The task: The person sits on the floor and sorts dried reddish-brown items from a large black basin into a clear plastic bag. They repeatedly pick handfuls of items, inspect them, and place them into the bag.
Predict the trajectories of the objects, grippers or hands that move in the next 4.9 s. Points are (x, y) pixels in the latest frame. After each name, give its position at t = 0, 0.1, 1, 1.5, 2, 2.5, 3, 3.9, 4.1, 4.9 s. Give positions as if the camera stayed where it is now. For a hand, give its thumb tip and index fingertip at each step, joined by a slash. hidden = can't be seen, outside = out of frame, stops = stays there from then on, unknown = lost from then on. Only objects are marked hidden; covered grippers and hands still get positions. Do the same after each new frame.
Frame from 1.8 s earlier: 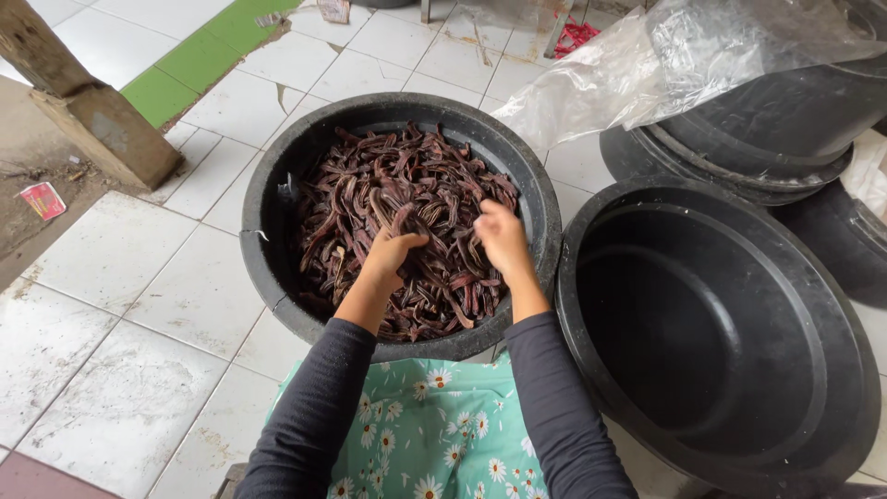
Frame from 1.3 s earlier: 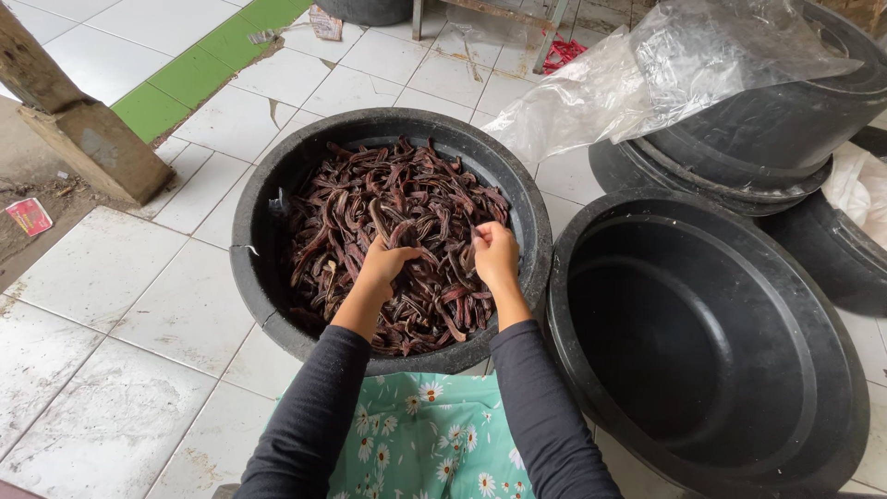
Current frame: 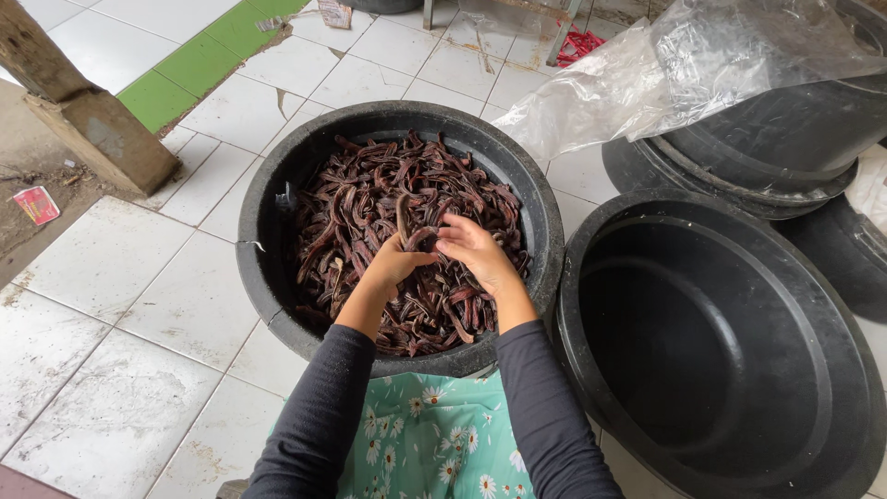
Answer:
handful of dried reddish-brown strips: (413, 233) (414, 231) (381, 224) (417, 238) (412, 239) (415, 239) (378, 230) (378, 228) (405, 238) (398, 237)
left hand: (436, 254)/(431, 236) (436, 258)/(431, 239) (413, 230)/(408, 235) (425, 250)/(434, 243) (426, 252)/(423, 245) (429, 259)/(436, 243) (407, 239)/(407, 239) (405, 237)/(404, 228) (422, 249)/(417, 243) (420, 246)/(417, 248)
right hand: (442, 245)/(447, 221) (437, 237)/(438, 226) (466, 222)/(474, 219) (440, 238)/(434, 224) (435, 253)/(436, 234) (452, 250)/(462, 235) (478, 231)/(481, 222) (458, 239)/(455, 227) (443, 257)/(440, 246) (477, 228)/(481, 218)

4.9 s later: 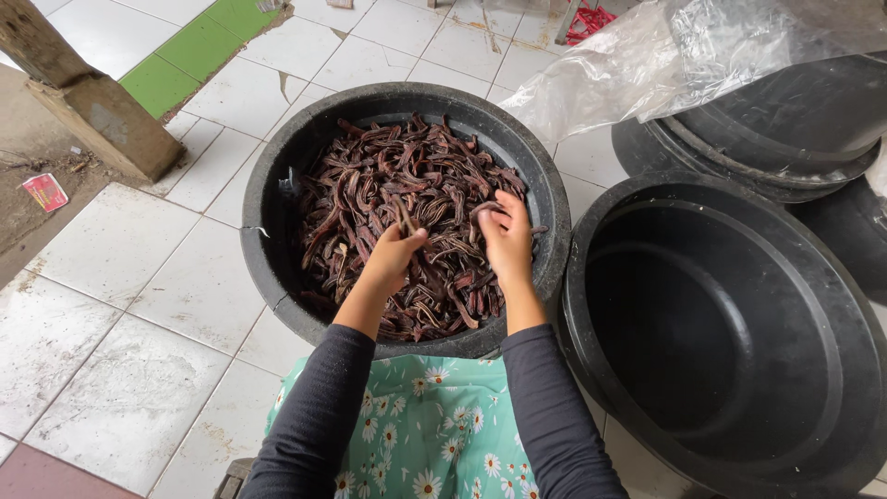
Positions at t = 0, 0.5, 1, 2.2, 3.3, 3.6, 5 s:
left hand: (425, 231)/(422, 233) (424, 222)/(414, 220) (415, 223)/(420, 217) (415, 224)/(417, 218) (629, 380)/(636, 349) outside/(688, 494) outside
right hand: (484, 212)/(488, 203) (484, 218)/(488, 209) (444, 238)/(443, 228) (461, 230)/(471, 217) outside outside outside

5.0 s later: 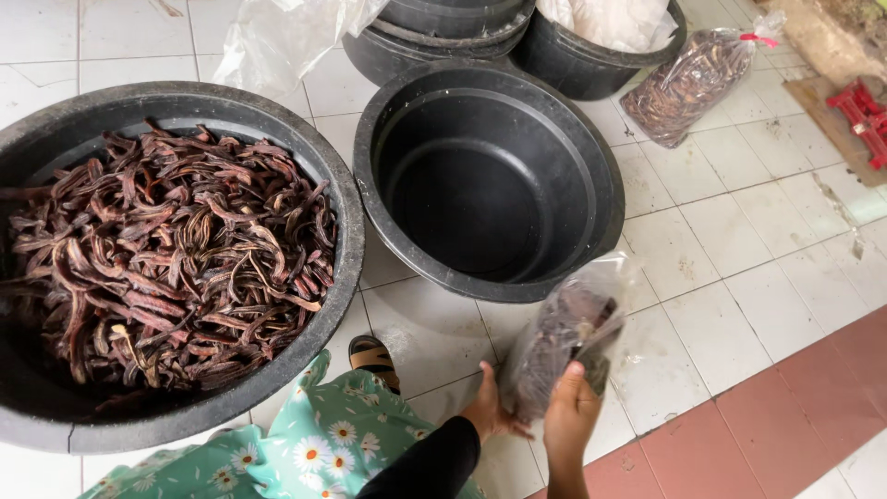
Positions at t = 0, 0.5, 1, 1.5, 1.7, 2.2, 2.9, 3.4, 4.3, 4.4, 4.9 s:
open clear plastic bag of dried strips: (565, 340) (427, 356) (386, 349) (418, 346) (463, 353) (474, 325) (438, 296) (446, 294) (436, 296) (436, 294) (451, 296)
left hand: (481, 367)/(505, 399) (433, 399)/(455, 398) (452, 369)/(477, 366) (469, 374)/(482, 382) (417, 370)/(368, 344) (412, 227)/(422, 252) (418, 191)/(412, 200) (402, 282)/(392, 220) (430, 352)/(411, 292) (427, 354)/(411, 294) (416, 354)/(407, 290)
right hand: (572, 370)/(558, 406) (416, 423)/(420, 446) (427, 360)/(435, 390) (554, 321)/(525, 345) (615, 330)/(575, 350) (578, 330)/(545, 361) (491, 305)/(491, 316) (413, 388)/(419, 375) (474, 342)/(459, 330) (476, 349)/(462, 339) (507, 294)/(505, 272)

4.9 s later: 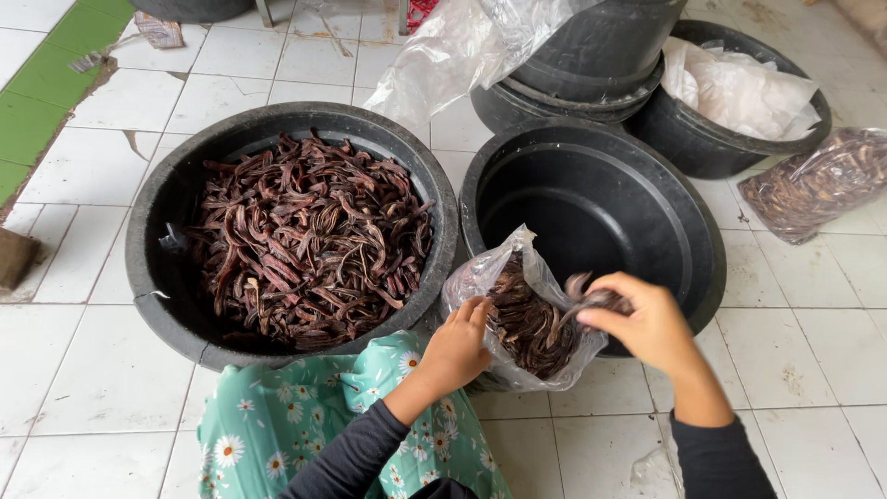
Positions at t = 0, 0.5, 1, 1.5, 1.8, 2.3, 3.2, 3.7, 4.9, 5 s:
open clear plastic bag of dried strips: (524, 316) (517, 294) stops
clump of dark dried strips: (593, 298) (344, 227) (192, 215) (258, 214) (267, 211) (278, 219) (272, 218) (262, 212) (273, 208) (269, 211)
left hand: (483, 353)/(488, 295) (359, 240)/(363, 223) (215, 205)/(217, 206) (277, 215)/(277, 213) (286, 226)/(287, 219) (301, 228)/(296, 221) (264, 201)/(269, 198) (196, 209)/(272, 189) (274, 205)/(292, 208) (266, 204)/(283, 199)
right hand: (578, 316)/(580, 297) (352, 202)/(340, 192) (333, 207)/(332, 205) (294, 231)/(296, 217) (295, 213)/(296, 194) (308, 222)/(303, 199) (324, 198)/(322, 197) (298, 210)/(313, 180) (286, 232)/(280, 209) (284, 230)/(280, 218)

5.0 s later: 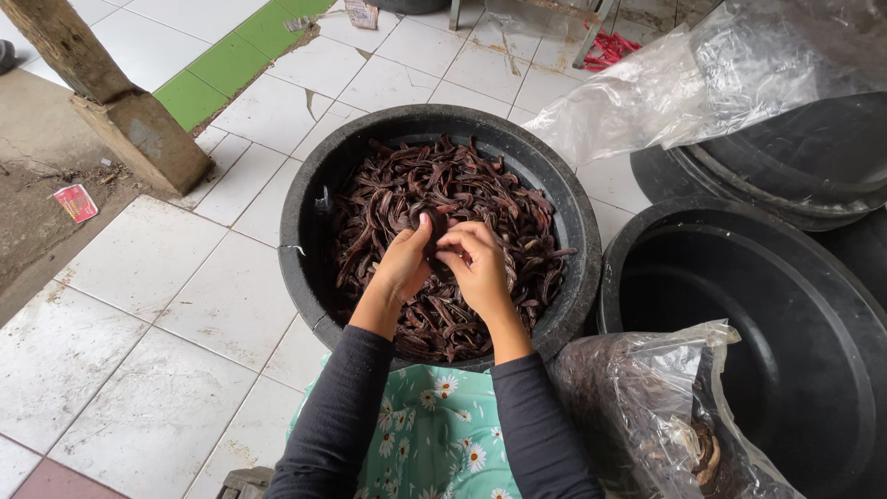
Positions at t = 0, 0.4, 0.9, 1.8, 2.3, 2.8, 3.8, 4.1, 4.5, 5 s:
clump of dark dried strips: (428, 226) (363, 219) (423, 222) (416, 217) (428, 225) (443, 232) (459, 231) (454, 251) (445, 257) (373, 222)
left hand: (426, 216)/(441, 215) (350, 206)/(365, 199) (441, 229)/(439, 223) (428, 236)/(433, 217) (442, 246)/(437, 237) (445, 245)/(441, 255) (455, 237)/(455, 237) (438, 222)/(471, 242) (433, 225)/(453, 233) (345, 212)/(353, 207)
right hand: (438, 252)/(440, 240) (466, 233)/(469, 226) (443, 260)/(445, 239) (503, 235)/(493, 226) (450, 255)/(447, 231) (480, 235)/(466, 229) (473, 233)/(472, 229) (470, 231)/(470, 223) (453, 240)/(451, 234) (494, 222)/(493, 219)

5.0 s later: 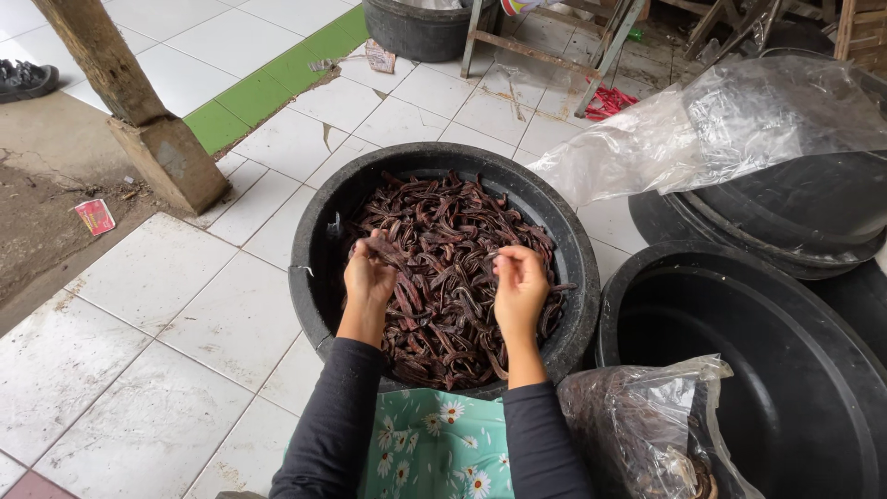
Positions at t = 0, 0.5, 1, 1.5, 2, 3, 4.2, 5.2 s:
clump of dark dried strips: (384, 255) (444, 260) (455, 264) (436, 253) (440, 252) hidden hidden hidden
left hand: (358, 245)/(366, 240) (462, 277)/(443, 248) (464, 283)/(460, 270) (448, 263)/(440, 252) (448, 264)/(450, 248) (421, 271)/(415, 250) (446, 306)/(446, 288) (461, 315)/(463, 295)
right hand: (499, 257)/(498, 254) (502, 259)/(507, 255) (461, 273)/(471, 257) (491, 260)/(486, 253) (493, 257)/(498, 242) (529, 319)/(536, 298) outside/(678, 477) outside

